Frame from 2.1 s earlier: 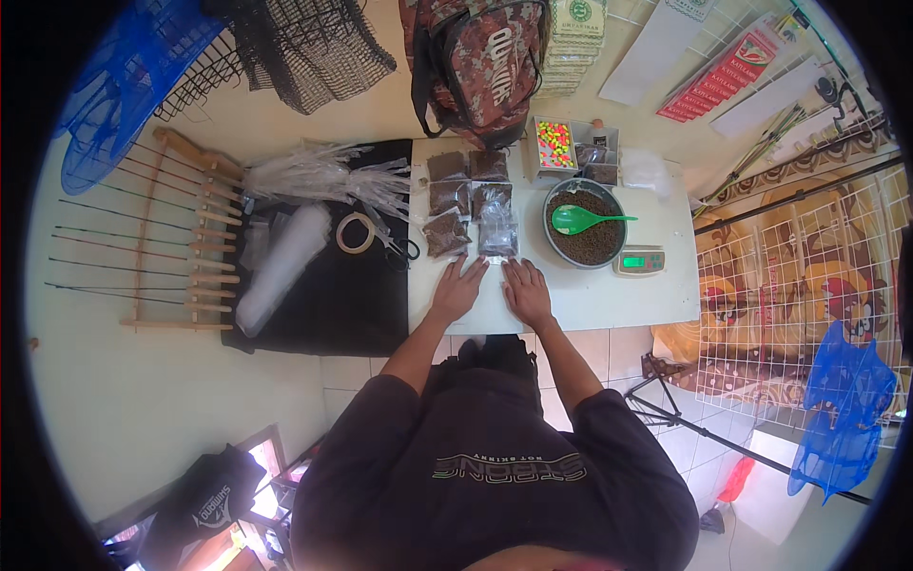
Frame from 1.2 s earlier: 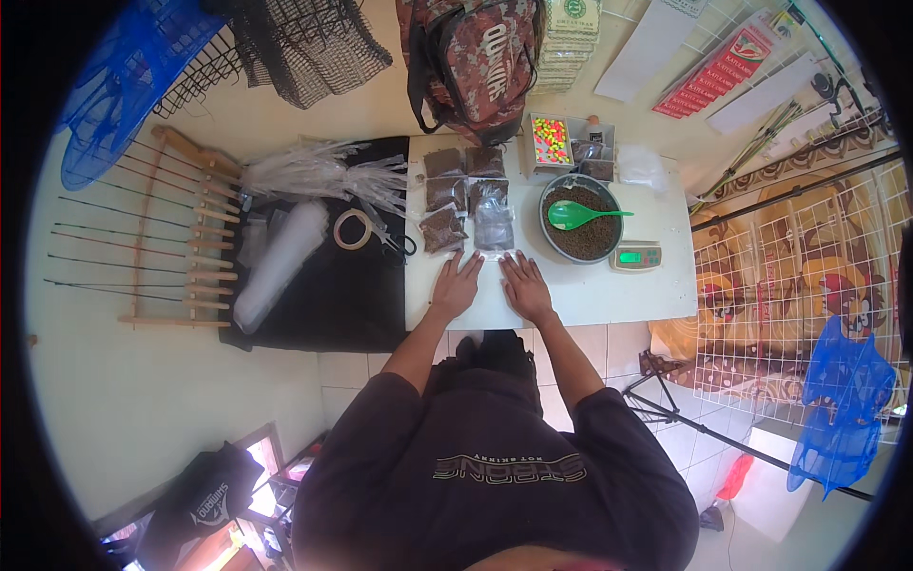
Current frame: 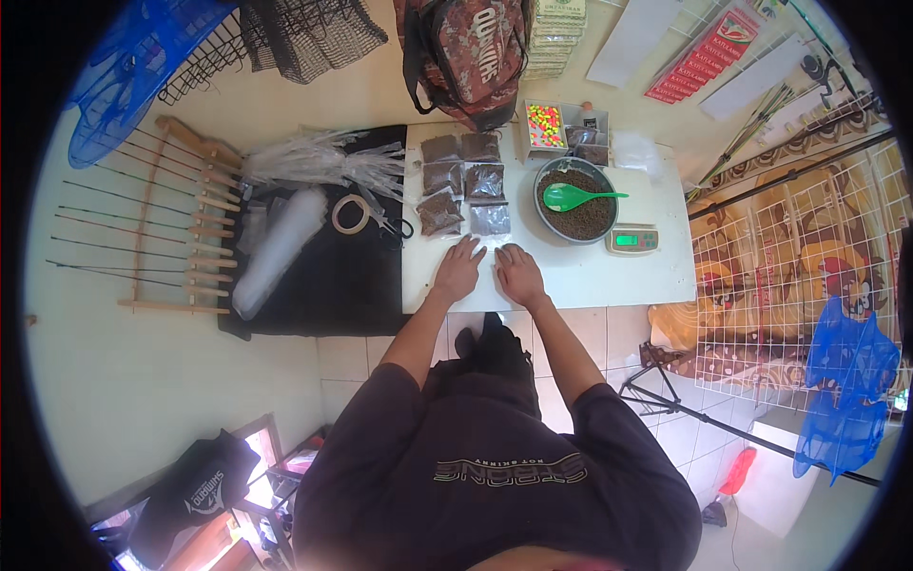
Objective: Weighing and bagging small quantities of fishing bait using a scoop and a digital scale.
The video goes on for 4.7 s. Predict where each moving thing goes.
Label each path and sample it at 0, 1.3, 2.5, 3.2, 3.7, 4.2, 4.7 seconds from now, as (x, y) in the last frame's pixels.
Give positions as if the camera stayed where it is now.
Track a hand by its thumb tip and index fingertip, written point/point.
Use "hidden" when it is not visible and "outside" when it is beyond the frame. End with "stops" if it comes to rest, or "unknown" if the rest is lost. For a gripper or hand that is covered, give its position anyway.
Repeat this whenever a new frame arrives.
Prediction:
left hand: (471, 269)/(482, 249) (472, 270)/(483, 242) (468, 273)/(462, 249) (368, 237)/(368, 219) (365, 225)/(365, 215) (363, 238)/(362, 226) (357, 225)/(361, 218)
right hand: (499, 269)/(499, 249) (498, 268)/(501, 244) (485, 267)/(490, 242) (388, 239)/(394, 216) (391, 229)/(397, 213) (371, 228)/(375, 220) (368, 232)/(367, 222)

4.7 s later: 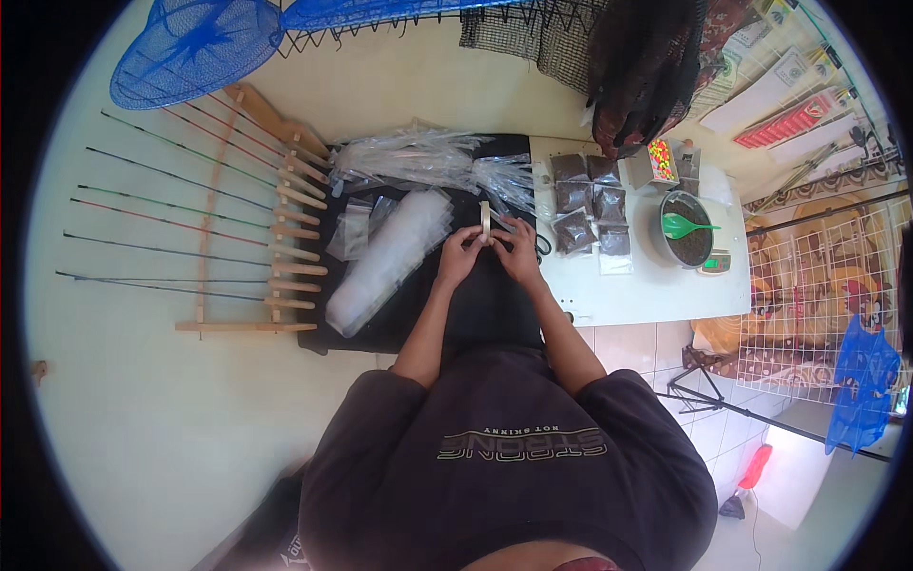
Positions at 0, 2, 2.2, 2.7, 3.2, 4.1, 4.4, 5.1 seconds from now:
left hand: (484, 237)/(484, 229) (484, 235)/(481, 227) (486, 235)/(482, 226) (481, 243)/(481, 219) (476, 246)/(473, 214) (480, 243)/(476, 211) (489, 241)/(482, 211) (478, 243)/(471, 212)
right hand: (492, 244)/(491, 233) (495, 239)/(494, 219) (496, 238)/(492, 223) (493, 239)/(492, 228) (489, 233)/(487, 221) (490, 230)/(487, 219) (496, 225)/(493, 218) (485, 227)/(485, 216)

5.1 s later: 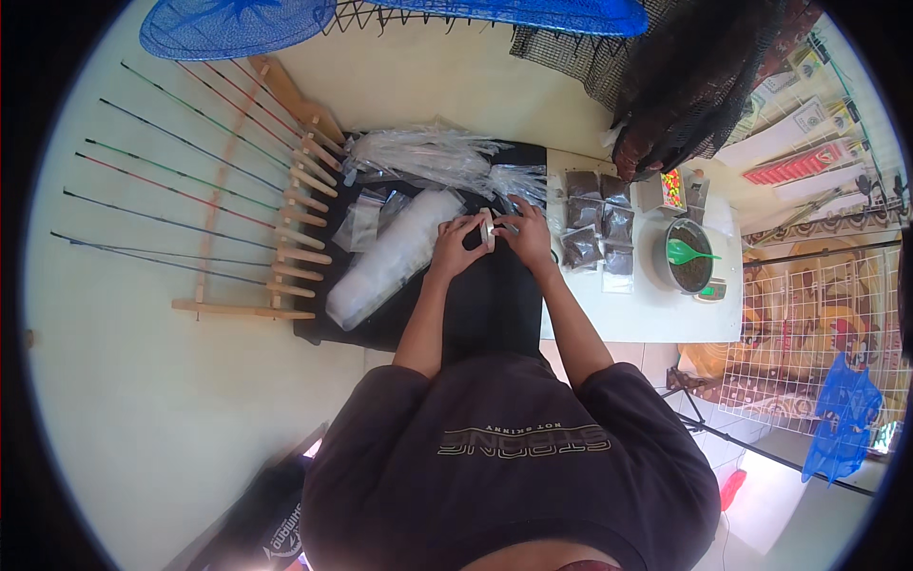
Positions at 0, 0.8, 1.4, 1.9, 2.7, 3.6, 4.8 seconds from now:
right hand: (497, 233)/(498, 223) (494, 227)/(490, 222) (498, 234)/(497, 224) (494, 230)/(490, 223) (501, 229)/(499, 220) (496, 228)/(494, 219) (503, 215)/(502, 212)

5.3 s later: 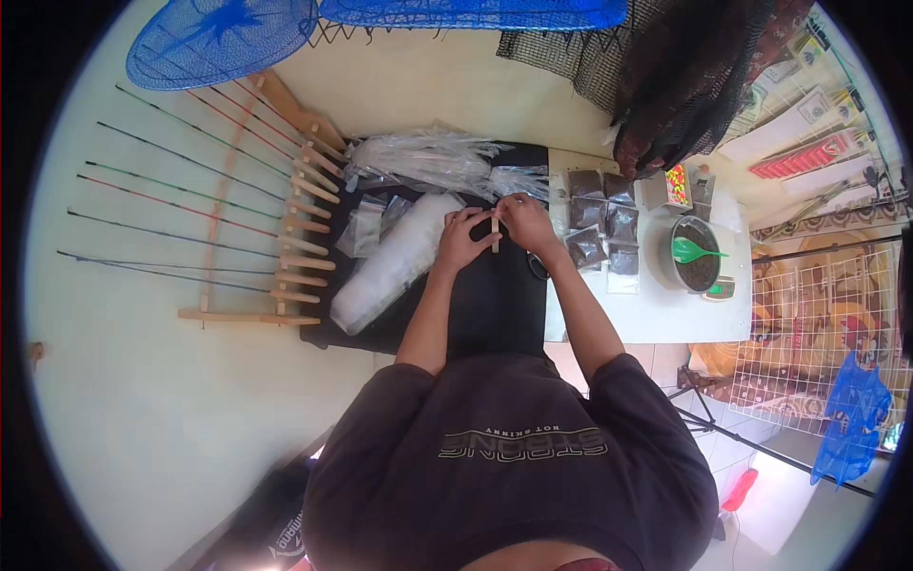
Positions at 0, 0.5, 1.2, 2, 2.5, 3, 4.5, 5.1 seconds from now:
black-handled scissors: (529, 256) (529, 256) (529, 256) (528, 245) (533, 242) (534, 229) (527, 218) (525, 219)
left hand: (497, 238)/(492, 214) (503, 236)/(495, 213) (499, 218)/(497, 204) (496, 215)/(495, 208) (488, 202)/(484, 197) stops
right hand: (502, 215)/(503, 211) (508, 214)/(507, 208) (507, 210)/(508, 206) (533, 262)/(541, 247) (544, 263)/(550, 254) (554, 239)/(549, 233) (547, 234)/(545, 220) (545, 234)/(544, 217)

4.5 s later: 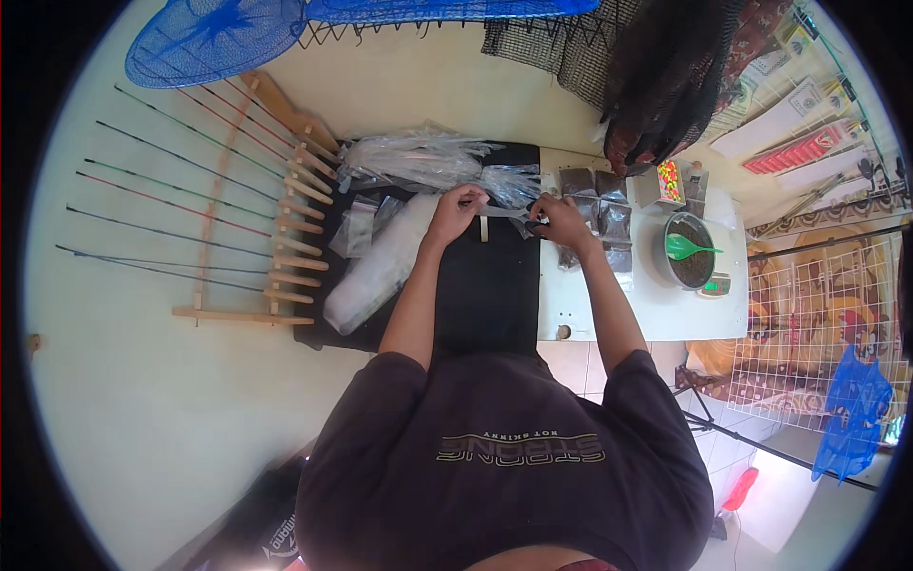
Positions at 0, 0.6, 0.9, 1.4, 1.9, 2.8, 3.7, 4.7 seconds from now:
roll of tape: (484, 226) (476, 226) (475, 226) (474, 228) (482, 249) stops
left hand: (485, 201)/(483, 198) (480, 201)/(478, 194) (481, 201)/(477, 194) (474, 196)/(470, 192) (466, 198)/(461, 190) (499, 237)/(504, 202) (573, 279)/(595, 280) (574, 291)/(597, 286)
right hand: (539, 232)/(536, 218) (537, 232)/(535, 215) (532, 231)/(534, 214) (526, 242)/(534, 211) (522, 253)/(538, 222) (535, 249)/(546, 223) (614, 293)/(616, 271) (608, 290)/(606, 282)

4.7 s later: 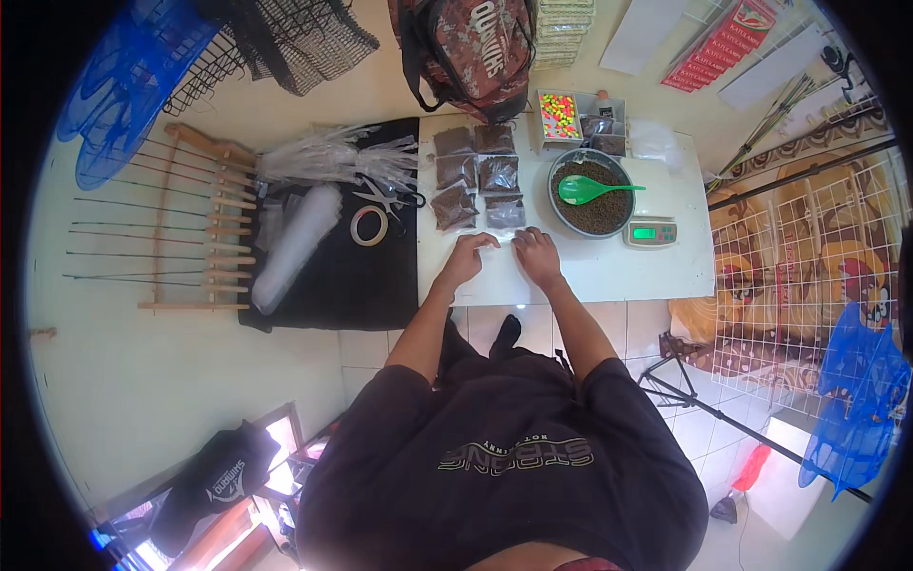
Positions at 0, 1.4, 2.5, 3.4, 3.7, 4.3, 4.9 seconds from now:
left hand: (471, 255)/(495, 246) (491, 242)/(490, 203) (489, 241)/(485, 209) (491, 243)/(487, 208) (486, 246)/(494, 215) (495, 247)/(496, 218) (494, 236)/(491, 207)

